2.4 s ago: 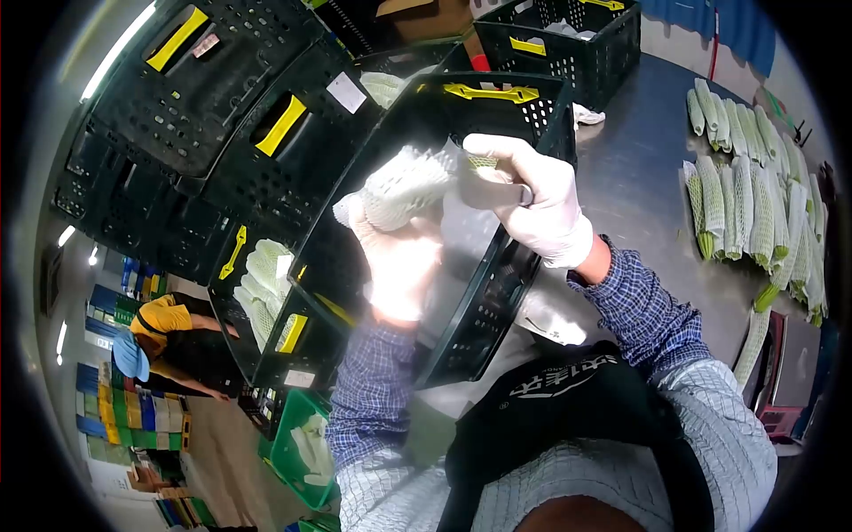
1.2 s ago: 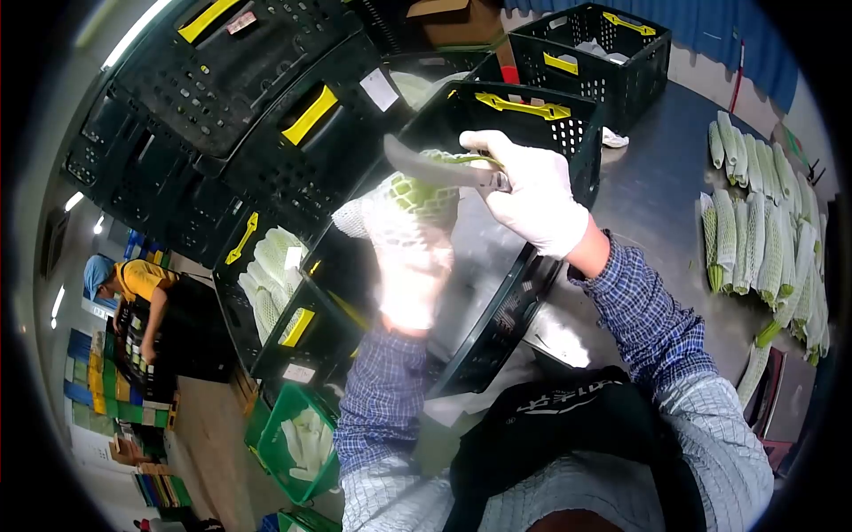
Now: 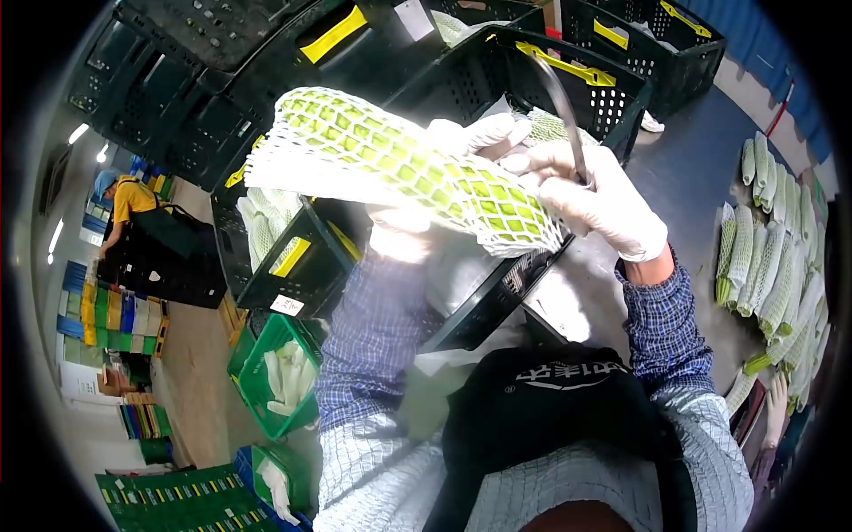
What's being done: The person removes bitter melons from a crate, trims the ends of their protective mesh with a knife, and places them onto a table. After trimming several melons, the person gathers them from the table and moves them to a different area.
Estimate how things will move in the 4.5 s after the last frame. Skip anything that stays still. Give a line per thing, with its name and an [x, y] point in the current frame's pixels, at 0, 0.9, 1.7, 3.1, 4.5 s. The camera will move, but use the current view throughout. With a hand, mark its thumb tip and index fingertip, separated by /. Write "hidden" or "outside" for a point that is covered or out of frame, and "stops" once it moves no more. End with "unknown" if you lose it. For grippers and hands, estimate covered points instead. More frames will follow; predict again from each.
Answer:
curved knife: [566, 117] hidden hidden [691, 315] [513, 211]
bitter melon in white mesh: [406, 170] [589, 177] [731, 388] [725, 355] [725, 355]
bitter melon in white mesh: hidden hidden hidden [544, 157] [505, 147]
left hand: [383, 171]/[446, 155] [511, 196]/[520, 132] [498, 143]/[504, 140] [546, 163]/[552, 149] [532, 203]/[518, 145]
right hand: [537, 190]/[514, 167] [600, 245]/[575, 227] [708, 407]/[714, 419] [688, 329]/[698, 303] [572, 186]/[560, 121]

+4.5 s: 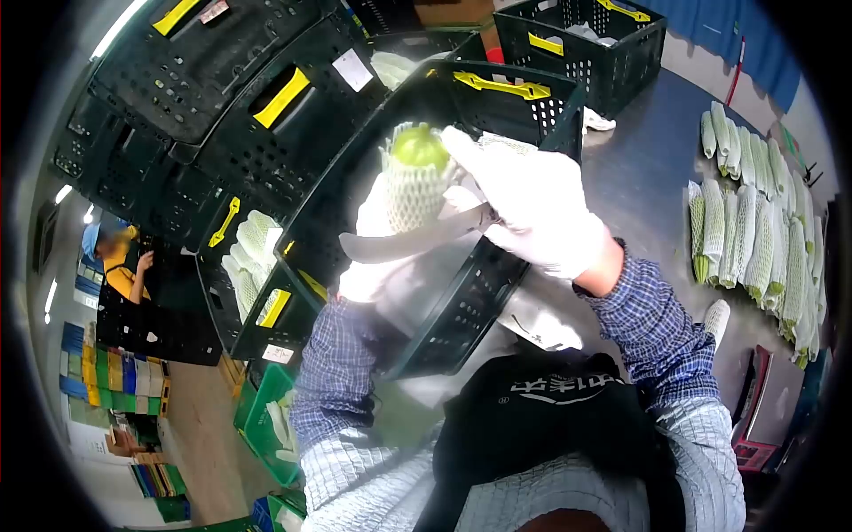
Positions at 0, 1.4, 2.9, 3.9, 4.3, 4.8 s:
curved knife: [423, 239] [399, 237] [374, 341] [495, 357] [559, 219] [702, 334]
bitter melon in white mesh: [415, 184] [371, 170] [352, 175] [430, 212] [449, 130] [709, 282]
left hand: [453, 228]/[438, 178] [381, 194]/[388, 164] [383, 195]/[365, 171] [393, 199]/[376, 171] [453, 150]/[454, 132] [587, 186]/[570, 130]
right hand: [479, 205]/[448, 151] [408, 250]/[414, 165] [414, 281]/[376, 266] [488, 288]/[478, 281] [530, 225]/[525, 179] [683, 333]/[705, 296]

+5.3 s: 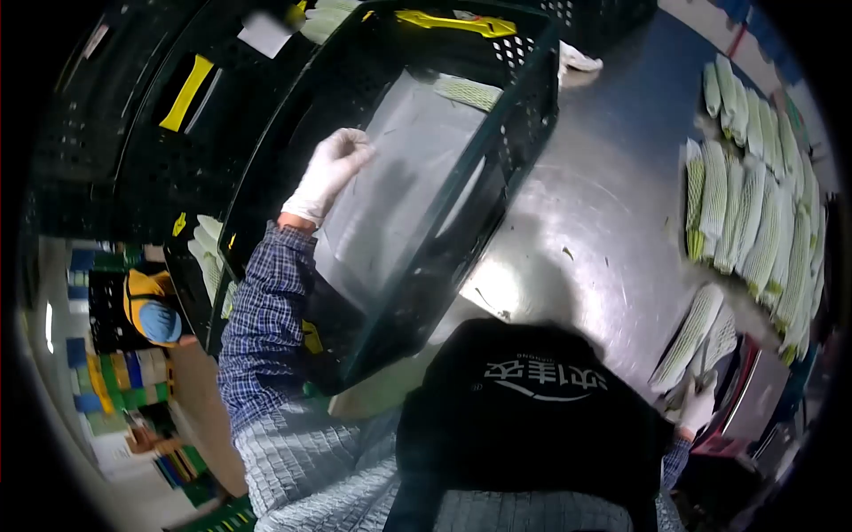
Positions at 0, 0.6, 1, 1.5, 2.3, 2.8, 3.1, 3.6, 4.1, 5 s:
curved knife: [662, 332] [639, 308] [632, 278] [622, 196] [541, 34] [261, 283] [274, 336] [260, 385] [292, 398] [306, 270]
bitter melon in white mesh: [467, 92] [490, 98] [468, 109] [359, 77] [256, 203] [235, 223] [194, 235] [187, 236] [247, 240] [197, 183]
left hand: [373, 148]/[371, 140] [480, 108]/[489, 84] [446, 129]/[444, 102] [380, 146]/[377, 94] [333, 263]/[304, 172] [316, 238]/[316, 169] [279, 258]/[294, 192] [274, 239]/[301, 202] [330, 215]/[312, 157] [267, 225]/[316, 169]
right hand: [695, 379]/[716, 369] [642, 323]/[646, 305] [638, 310]/[644, 295] [626, 221]/[628, 202] [554, 86]/[543, 64] [314, 201]/[249, 176] [317, 278]/[277, 254] [287, 320]/[232, 309] [311, 333]/[294, 324] [312, 280]/[292, 185]

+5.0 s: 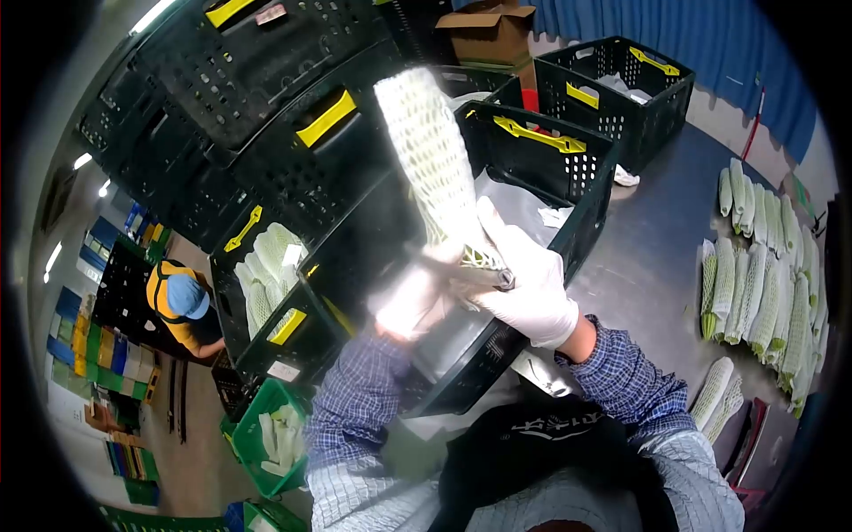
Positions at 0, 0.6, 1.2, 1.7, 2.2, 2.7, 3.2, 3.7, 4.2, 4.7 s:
curved knife: [469, 274] [495, 163] [432, 313] [431, 364] [450, 399] [500, 258] [733, 386] hidden hidden hidden
bitter melon in white mesh: [437, 176] [471, 179] [474, 182] [497, 248] [470, 208] [520, 179] [719, 365] [719, 422] [703, 407] [703, 407]
left hand: [457, 231]/[479, 211] [491, 262]/[470, 205] [489, 262]/[475, 214] [452, 239]/[435, 208] [474, 242]/[456, 201] [548, 293]/[531, 221] [586, 330]/[598, 249] [482, 224]/[479, 214] [530, 263]/[525, 257] [563, 267]/[550, 271]
right hand: [467, 284]/[481, 211] [524, 182]/[536, 92] [477, 299]/[439, 209] [449, 329]/[425, 307] [492, 323]/[462, 301] [518, 294]/[575, 202] [705, 399]/[737, 362] [723, 443]/[735, 431] [724, 392]/[732, 368] [701, 374]/[707, 348]

